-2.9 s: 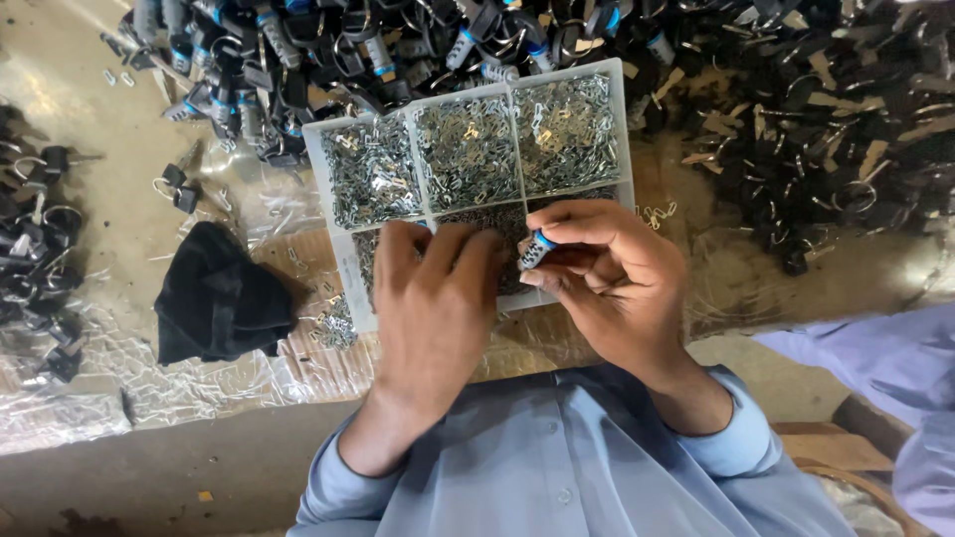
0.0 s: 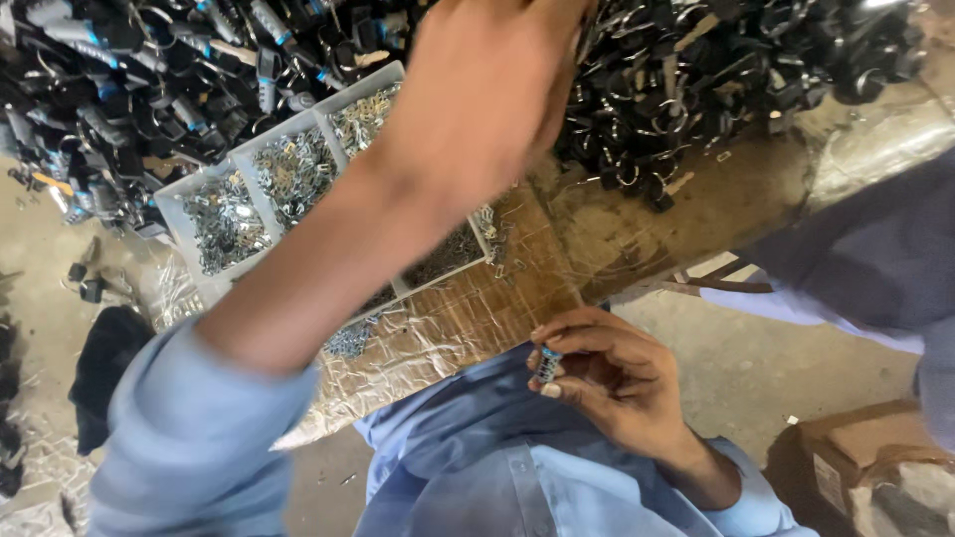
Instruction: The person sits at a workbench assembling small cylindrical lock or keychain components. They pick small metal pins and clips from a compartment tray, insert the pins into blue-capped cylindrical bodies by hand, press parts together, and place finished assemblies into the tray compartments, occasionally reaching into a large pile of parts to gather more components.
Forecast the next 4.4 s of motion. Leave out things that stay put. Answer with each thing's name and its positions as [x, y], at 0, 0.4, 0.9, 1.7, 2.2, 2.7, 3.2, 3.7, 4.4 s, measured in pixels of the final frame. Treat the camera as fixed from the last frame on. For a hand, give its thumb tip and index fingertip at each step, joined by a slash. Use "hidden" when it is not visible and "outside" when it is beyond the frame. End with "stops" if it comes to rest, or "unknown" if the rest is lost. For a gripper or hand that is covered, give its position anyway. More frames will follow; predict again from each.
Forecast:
blue-capped lock cylinder: [548, 365] [637, 273] [590, 227] [472, 389] [452, 401] [438, 398] [445, 387] [436, 383] [383, 446]
pair of black-headed keys on a ring: hidden [480, 402] [550, 255] stops
left hand: [520, 93]/[552, 47] [488, 385]/[480, 374] [485, 297]/[490, 242] [409, 364]/[377, 314] [416, 376]/[368, 320] [384, 412]/[385, 373] [384, 412]/[374, 377] [385, 421]/[373, 401] [361, 451]/[337, 438]
right hand: [554, 382]/[555, 345] [632, 302]/[653, 249] [587, 254]/[603, 213] [482, 410]/[467, 364] [462, 425]/[447, 382] [445, 424]/[431, 375] [454, 415]/[441, 364] [441, 412]/[429, 362] [400, 465]/[372, 427]

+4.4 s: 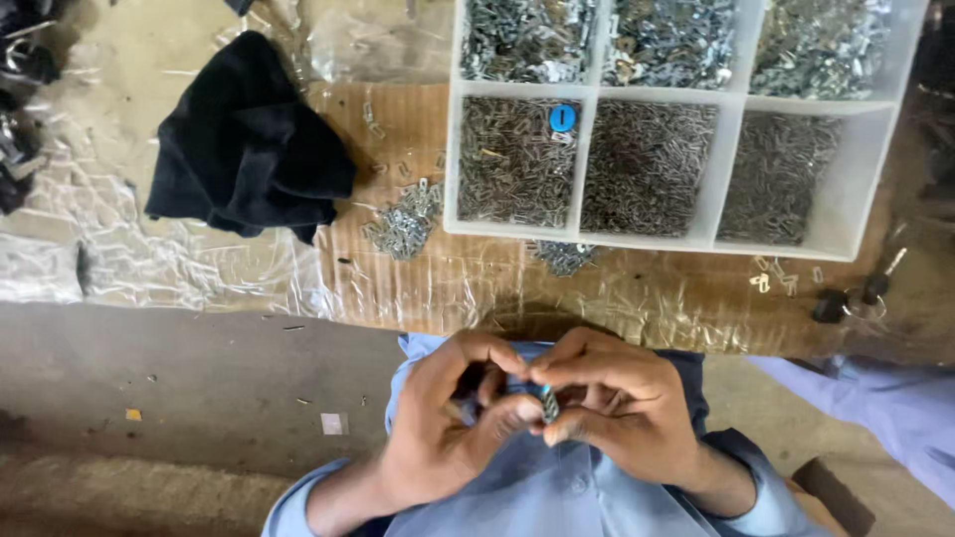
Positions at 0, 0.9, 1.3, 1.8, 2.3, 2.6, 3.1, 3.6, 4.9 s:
blue-capped lock cylinder: [546, 401] [611, 395] [617, 395] [638, 382] [669, 388] [671, 400] [678, 395] [667, 410] [689, 395]
left hand: [530, 400]/[507, 374] [500, 326]/[438, 251] [489, 342]/[455, 277] [488, 357]/[500, 341] [666, 389]/[681, 380] [680, 399]/[698, 391] [677, 398]/[696, 388] [663, 421]/[680, 406] [672, 402]/[701, 393]
right hand: [555, 429]/[546, 377] [606, 420]/[612, 366] [610, 419]/[618, 368] [628, 409]/[647, 351] [659, 410]/[681, 364] [670, 423]/[684, 378] [672, 419]/[685, 377] [664, 440]/[675, 400] [682, 421]/[704, 370]

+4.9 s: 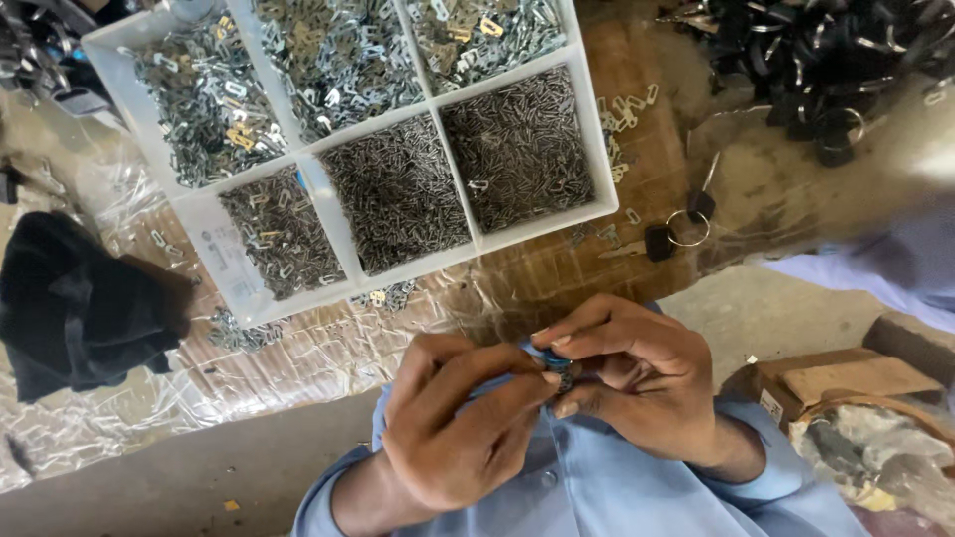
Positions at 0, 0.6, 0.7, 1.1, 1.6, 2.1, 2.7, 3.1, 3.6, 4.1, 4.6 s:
blue-capped lock cylinder: [560, 371] [645, 368] [629, 367] [551, 371] [503, 415] [535, 378] [552, 389] [528, 377] [506, 429] [544, 378] [526, 382]
left hand: [533, 390]/[539, 379] [568, 336]/[561, 292] [558, 361]/[564, 332] [510, 385]/[509, 383] [479, 420]/[464, 367] [473, 347]/[423, 286] [462, 358]/[454, 327] [448, 391]/[444, 385] [506, 437]/[485, 403] [454, 370]/[441, 361] [417, 375]/[413, 369]
right hand: [564, 398]/[563, 344] [633, 394]/[650, 338] [622, 394]/[635, 335] [557, 394]/[558, 344] [519, 436]/[501, 389] [540, 408]/[532, 358] [557, 409]/[549, 364] [530, 400]/[522, 347] [527, 439]/[511, 390] [545, 399]/[539, 348] [530, 404]/[524, 344]

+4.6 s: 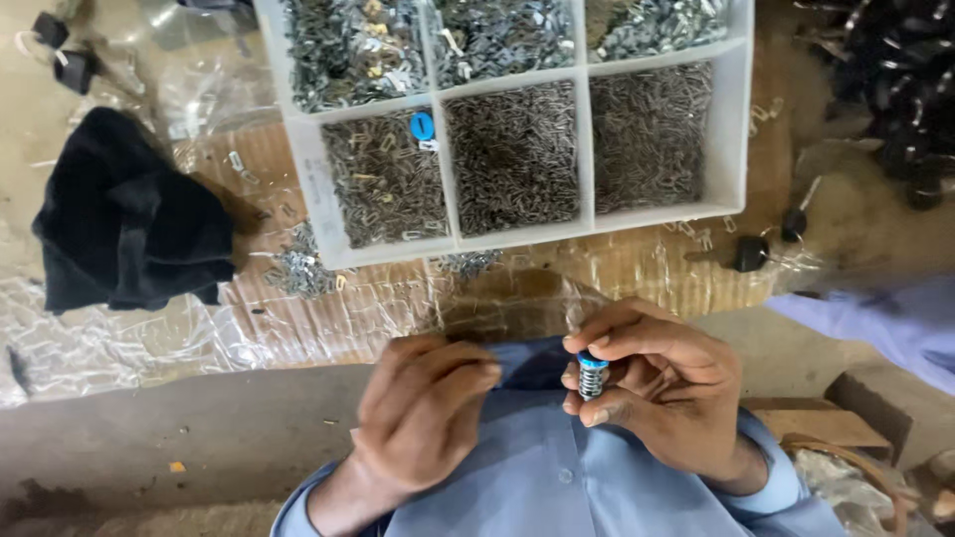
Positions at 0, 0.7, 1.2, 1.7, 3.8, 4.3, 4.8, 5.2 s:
blue-capped lock cylinder: [591, 376] [695, 338] [774, 309] [541, 371] hidden hidden hidden hidden
pair of black-headed keys on a ring: [776, 243] [776, 243] [583, 394] [423, 367] hidden hidden hidden hidden
left hand: [478, 353]/[482, 346] [630, 434]/[623, 373] [618, 379]/[603, 345] [456, 377]/[446, 361] unknown
right hand: [588, 399]/[597, 338] [647, 417]/[650, 386] [787, 317]/[807, 296] [550, 368]/[553, 352] outside outside outside outside

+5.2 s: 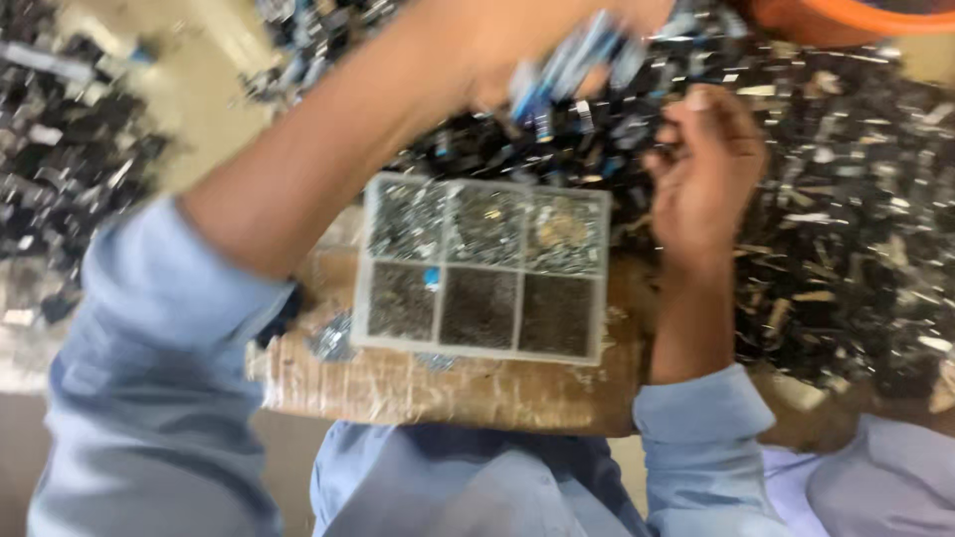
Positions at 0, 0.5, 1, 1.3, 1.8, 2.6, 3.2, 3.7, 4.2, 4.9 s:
handful of blue-capped lock cylinders: hidden [393, 293] [369, 297] [376, 293] [374, 279] [361, 286] [356, 294] [358, 293] [383, 298] [380, 298]
handful of blue-capped lock cylinders: hidden hidden hidden hidden hidden hidden hidden hidden [791, 143] [554, 323]
right hand: [698, 100]/[699, 96] [775, 105]/[772, 109] [614, 281]/[619, 274] [752, 32]/[761, 28] outside outside outside outside [729, 130]/[802, 71] [527, 339]/[527, 310]

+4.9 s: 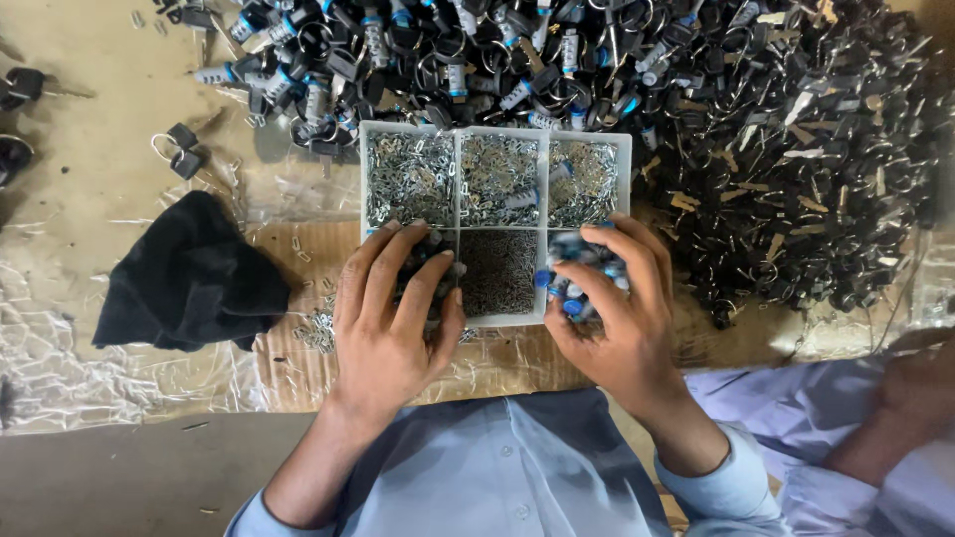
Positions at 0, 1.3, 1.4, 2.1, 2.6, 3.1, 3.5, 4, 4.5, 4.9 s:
handful of blue-capped lock cylinders: [422, 273] [452, 276] [452, 276] [452, 276] [452, 276] [452, 276] [452, 276] hidden hidden hidden
blue-capped lock cylinder: [521, 200] [521, 200] [521, 200] [558, 174] [480, 251] [486, 304] hidden hidden hidden hidden
blue-capped lock cylinder: hidden hidden hidden hidden hidden hidden hidden hidden [566, 244] [648, 286]
left hand: [447, 288]/[440, 253] [411, 273]/[411, 243] [405, 280]/[405, 252] [515, 214]/[542, 187] [467, 265]/[469, 238] [467, 325]/[475, 294] [420, 285]/[445, 249] [491, 275]/[459, 196] [485, 282]/[436, 198] [460, 304]/[455, 309]
right hand: [560, 297]/[564, 268] [601, 286]/[600, 269] [613, 277]/[619, 255] unknown

